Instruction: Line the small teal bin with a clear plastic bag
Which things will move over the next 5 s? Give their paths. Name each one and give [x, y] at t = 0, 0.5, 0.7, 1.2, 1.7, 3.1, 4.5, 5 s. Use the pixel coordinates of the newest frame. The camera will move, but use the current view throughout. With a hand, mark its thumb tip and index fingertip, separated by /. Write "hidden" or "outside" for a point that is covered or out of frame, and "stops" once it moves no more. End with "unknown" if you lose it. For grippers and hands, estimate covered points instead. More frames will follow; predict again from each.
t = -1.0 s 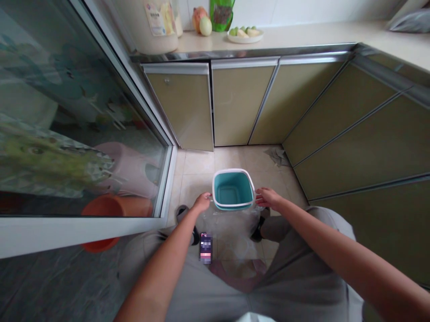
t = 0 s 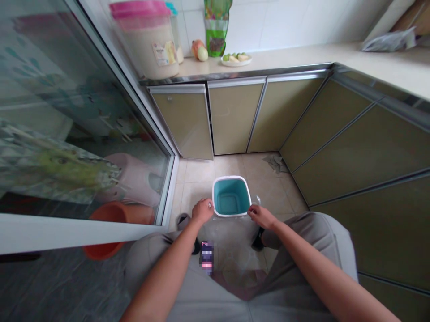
clear plastic bag: [234, 240] [234, 240] [234, 240] [234, 240] [234, 240] hidden [229, 250] [234, 259]
white hinged bin rim: [231, 196] [234, 197] [234, 197] [234, 197] [234, 197] [228, 166] stops
left hand: [213, 208]/[213, 207] [221, 196]/[211, 207] unknown
right hand: [249, 213]/[248, 216] [262, 197]/[270, 211] [306, 207]/[305, 222] [264, 136]/[254, 157] [238, 191]/[245, 196] [239, 157]/[240, 156] [254, 215]/[258, 221] unknown

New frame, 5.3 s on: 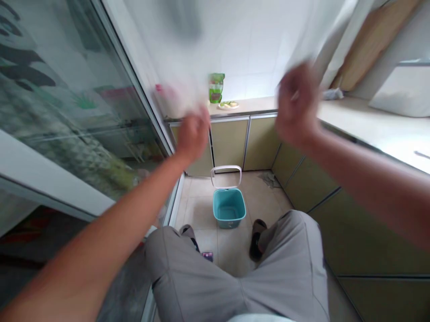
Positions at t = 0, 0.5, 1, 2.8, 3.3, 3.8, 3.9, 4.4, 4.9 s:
clear plastic bag: [232, 243] [237, 241] [230, 192] [230, 196] [227, 192] [229, 196] [228, 199] [230, 205] [230, 207]

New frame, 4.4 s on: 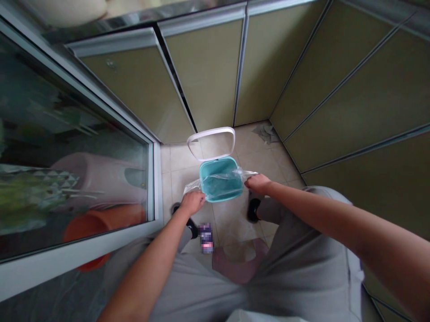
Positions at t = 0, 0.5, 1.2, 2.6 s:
left hand: [203, 200]/[204, 202] [200, 198]/[201, 201] [200, 184]/[200, 183] [191, 154]/[192, 157]
right hand: [251, 188]/[248, 188] [243, 187]/[244, 186] [244, 178]/[242, 173] [240, 148]/[239, 149]

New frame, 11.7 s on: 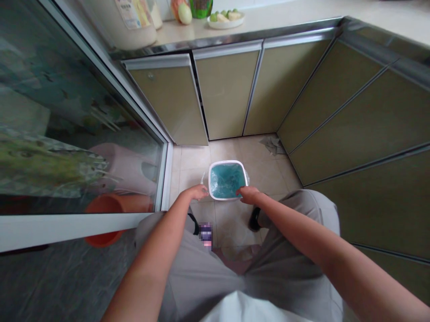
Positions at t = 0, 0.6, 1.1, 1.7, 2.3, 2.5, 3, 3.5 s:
clear plastic bag: [226, 181] [226, 181] [226, 181] [226, 181] [226, 181] [226, 181] [228, 180] [236, 196]
white hinged bin rim: [227, 180] [227, 179] [225, 149] stops
left hand: [209, 196]/[208, 192] [202, 196]/[205, 188] [209, 198]/[210, 186] [204, 185]/[204, 183] [203, 183]/[199, 178] [206, 180]/[203, 178] [208, 184]/[207, 186] [185, 200]/[186, 206]
right hand: [242, 200]/[237, 195] [244, 195]/[239, 196] [240, 138]/[238, 140] [240, 133]/[241, 135] [256, 165]/[254, 167] [251, 172]/[249, 174] [254, 170]/[254, 172] [290, 190]/[289, 196]

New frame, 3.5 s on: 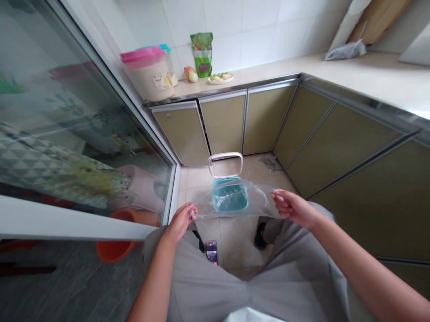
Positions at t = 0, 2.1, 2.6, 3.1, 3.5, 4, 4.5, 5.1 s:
clear plastic bag: [233, 199] [233, 236] [232, 229] stops
white hinged bin rim: [226, 165] [226, 165] [226, 165] [226, 165] [229, 172] [230, 194] stops
left hand: [193, 204]/[194, 210] [214, 217]/[213, 214] [209, 201]/[205, 197] [206, 195]/[205, 192] [205, 192]/[206, 189] [215, 205]/[216, 199] [216, 206]/[216, 205] [218, 213]/[216, 214]

